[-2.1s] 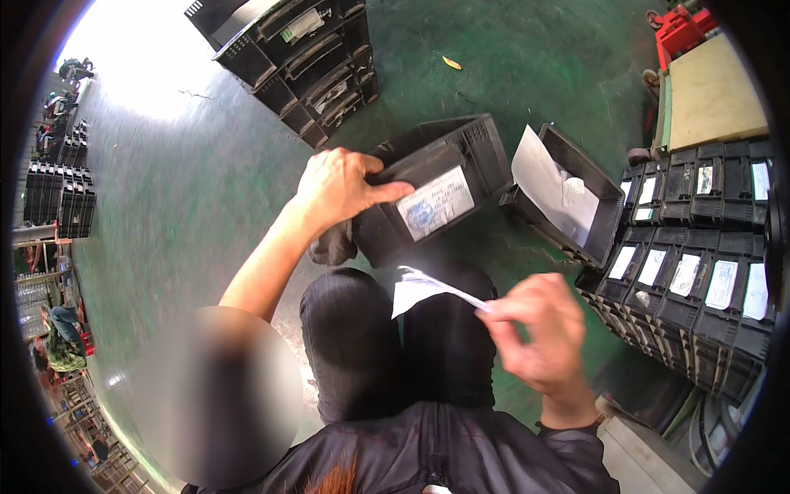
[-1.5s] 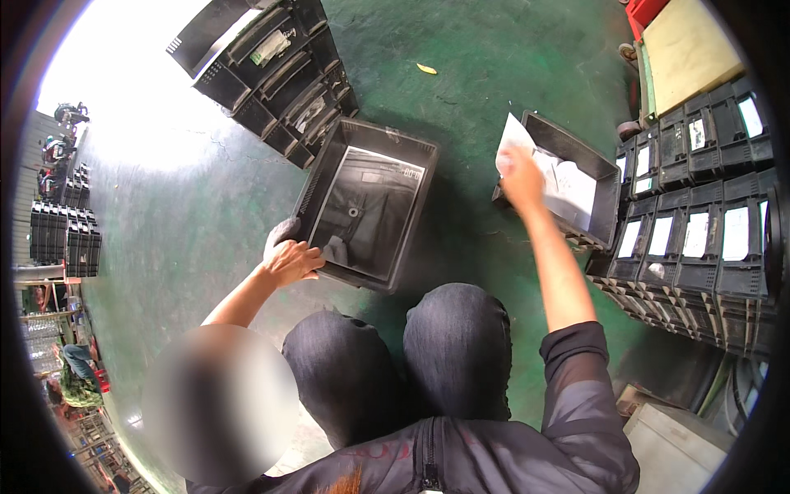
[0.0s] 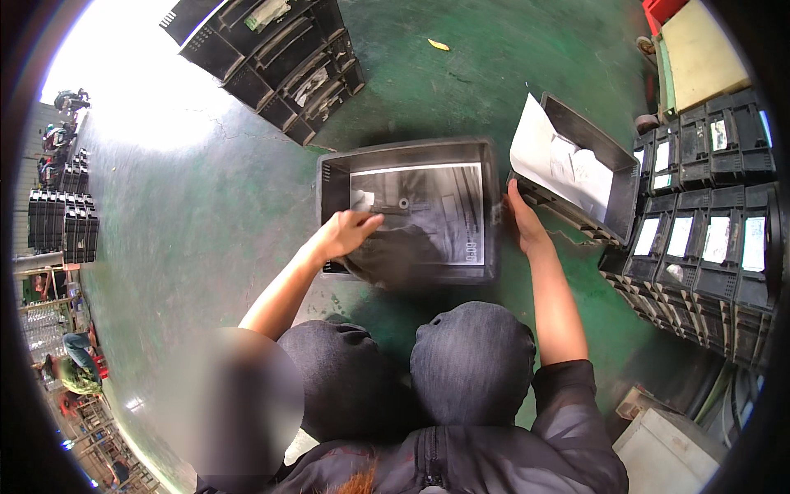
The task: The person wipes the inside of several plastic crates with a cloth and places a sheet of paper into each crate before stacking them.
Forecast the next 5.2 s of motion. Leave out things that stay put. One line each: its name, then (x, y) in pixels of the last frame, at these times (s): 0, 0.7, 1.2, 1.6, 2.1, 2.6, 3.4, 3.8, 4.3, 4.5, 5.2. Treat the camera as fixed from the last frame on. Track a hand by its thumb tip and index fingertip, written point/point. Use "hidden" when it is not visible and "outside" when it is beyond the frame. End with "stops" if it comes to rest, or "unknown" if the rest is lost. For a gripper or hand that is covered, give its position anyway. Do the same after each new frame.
black plastic crate: (407, 212) (421, 215) (421, 215) (429, 223) (433, 225) (434, 224) (435, 224) (436, 222) (438, 216) stops
gray wiping cloth: (385, 257) (343, 247) (390, 202) (417, 194) (479, 190) (437, 194) (428, 228) (439, 189) (403, 241) (452, 233) (367, 211)
paper sheet with dark print: (420, 212) (412, 227) (619, 104) (589, 170) stops
left hand: (381, 220)/(372, 226) (321, 252)/(320, 245) (368, 185)/(373, 179) (354, 215)/(332, 197) (365, 225)/(346, 207) (366, 219)/(349, 198) (366, 216)/(348, 194) (365, 212)/(351, 195) (362, 208)/(353, 191) (363, 210)/(353, 191) (358, 210)/(366, 202)
right hand: (511, 179)/(493, 187) (449, 198)/(448, 187) (646, 176)/(652, 159) (423, 225)/(425, 196) (467, 204)/(475, 180) (447, 217)/(439, 195) (428, 246)/(420, 241) (425, 199)/(419, 182) (405, 271)/(405, 271) (462, 263)/(458, 264) (359, 242)/(359, 237)

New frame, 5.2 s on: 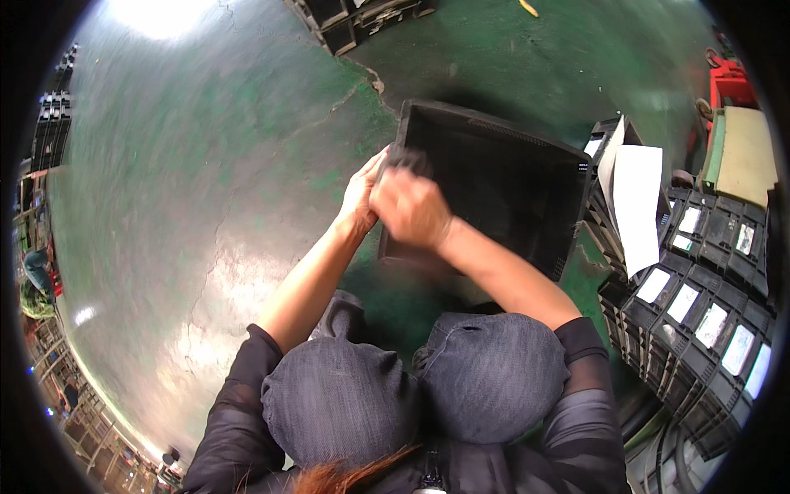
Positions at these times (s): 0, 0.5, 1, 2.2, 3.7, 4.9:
black plastic crate: (484, 191) (476, 190) (480, 197) (518, 211) (476, 197) hidden
gray wiping cloth: (407, 164) (444, 114) (545, 245) (426, 231) (324, 251) outside
paper sheet with dark print: (638, 207) (638, 207) (638, 207) (648, 209) (466, 191) hidden
left hand: (387, 156)/(397, 146) (403, 152)/(387, 138) (397, 148)/(378, 134) (444, 201)/(459, 178) (324, 202)/(340, 200) unknown
right hand: (386, 201)/(388, 195) (452, 105)/(458, 87) (554, 252)/(562, 232) (617, 193)/(631, 191) (530, 211)/(548, 190) unknown

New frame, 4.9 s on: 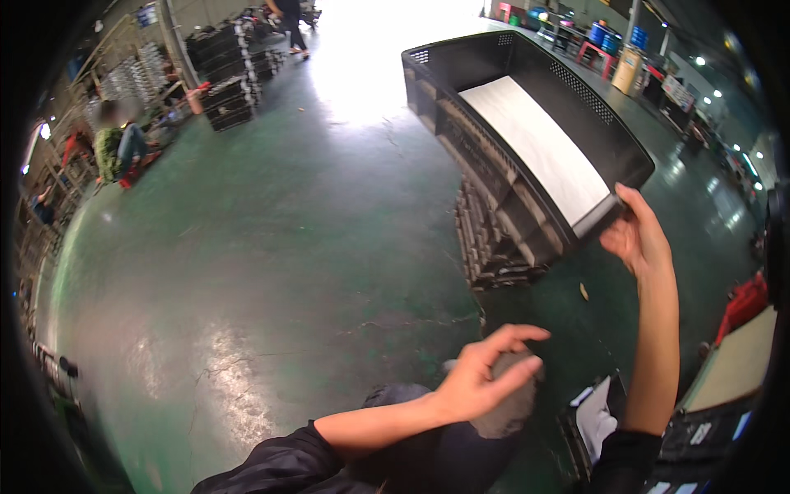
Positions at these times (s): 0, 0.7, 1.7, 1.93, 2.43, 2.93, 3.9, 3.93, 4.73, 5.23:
black plastic crate: (525, 142) (558, 136) (568, 163) stops
gray wiping cloth: (506, 395) (497, 371) (525, 396) (532, 408) (592, 365) (484, 383) (487, 391) stops
paper sheet with dark print: (537, 148) (561, 139) (524, 120) (524, 120) (524, 120) (524, 120) hidden hidden hidden hidden
black plastic crate: hidden hidden hidden hidden (679, 405) (560, 372) (551, 374) stops
small white paper label: hidden hidden hidden hidden (646, 442) (565, 382) (560, 382) stops
left hand: (529, 362)/(537, 331) (525, 347)/(524, 332) (554, 378)/(554, 375) (556, 387)/(559, 383) (610, 379)/(637, 338) (536, 369)/(514, 362) (527, 374)/(509, 372) (528, 374)/(510, 372) (532, 379)/(510, 373) (533, 381)/(509, 372)
right hand: (620, 188)/(606, 201) (602, 153)/(594, 169) unknown

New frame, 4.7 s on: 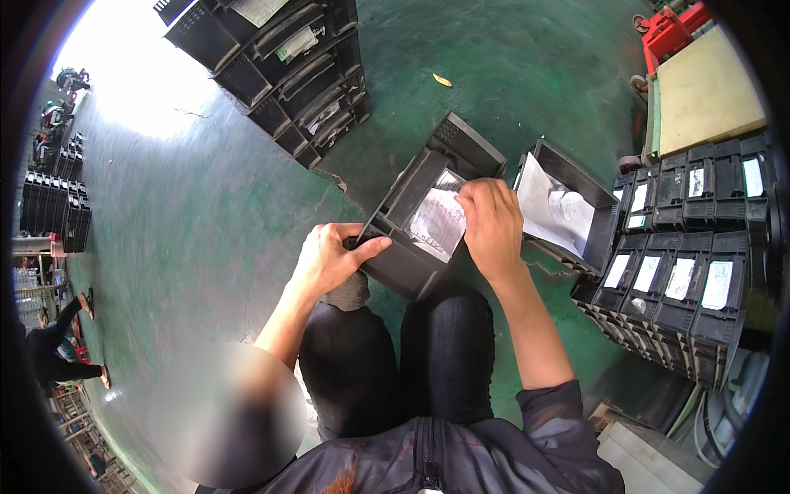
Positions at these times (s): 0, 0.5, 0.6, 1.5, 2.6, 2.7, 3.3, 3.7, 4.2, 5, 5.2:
gray wiping cloth: (348, 290) (342, 287) (345, 287) (340, 257) (268, 241) (263, 240) (323, 269) (370, 290) (359, 323) (354, 273) (380, 245)
black plastic crate: (430, 207) (432, 208) (437, 210) (435, 213) (362, 219) (357, 218) (325, 242) (357, 239) (380, 250) stops
small white paper label: (441, 215) (447, 212) (447, 213) (460, 255) hidden hidden hidden hidden hidden hidden hidden
white paper sheet with faint print: hidden hidden hidden hidden (364, 219) (361, 218) (304, 221) (359, 229) (377, 247) (612, 167) (592, 177)
left hand: (387, 240)/(364, 246) (389, 243)/(358, 248) (392, 243)/(352, 250) (427, 208)/(392, 202) (297, 272)/(302, 260) (294, 266)/(299, 254) (349, 239)/(340, 247) (417, 255)/(408, 249) (388, 297)/(386, 287) (337, 240)/(345, 238) (336, 240)/(327, 219)
right hand: (461, 195)/(470, 194) (468, 209)/(465, 179) (465, 209)/(459, 178) (488, 241)/(484, 237) (453, 209)/(461, 185) (438, 206)/(449, 181) (386, 239)/(372, 233) (439, 203)/(427, 213) (420, 228)/(423, 216) (645, 228)/(651, 217) (620, 245)/(624, 235)

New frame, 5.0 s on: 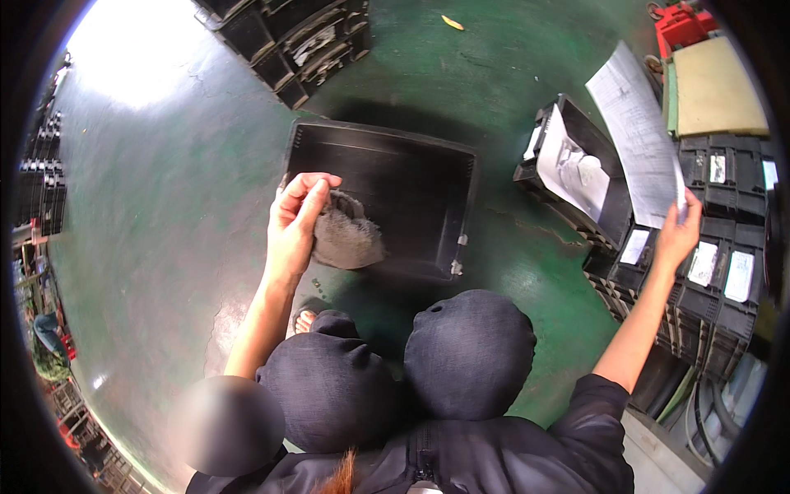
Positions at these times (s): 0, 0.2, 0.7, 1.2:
gray wiping cloth: (346, 232) (378, 197) (361, 186) (437, 172)
black plastic crate: (383, 200) (383, 200) (379, 201) (430, 202)
white paper sheet with faint print: (639, 133) (617, 141) (600, 144) (600, 144)
left hand: (325, 187)/(335, 185) (322, 191)/(311, 164) (302, 213)/(279, 185) (361, 176)/(338, 151)
right hand: (677, 203)/(683, 192) (649, 217)/(655, 207) (379, 214)/(371, 192) (434, 196)/(433, 169)

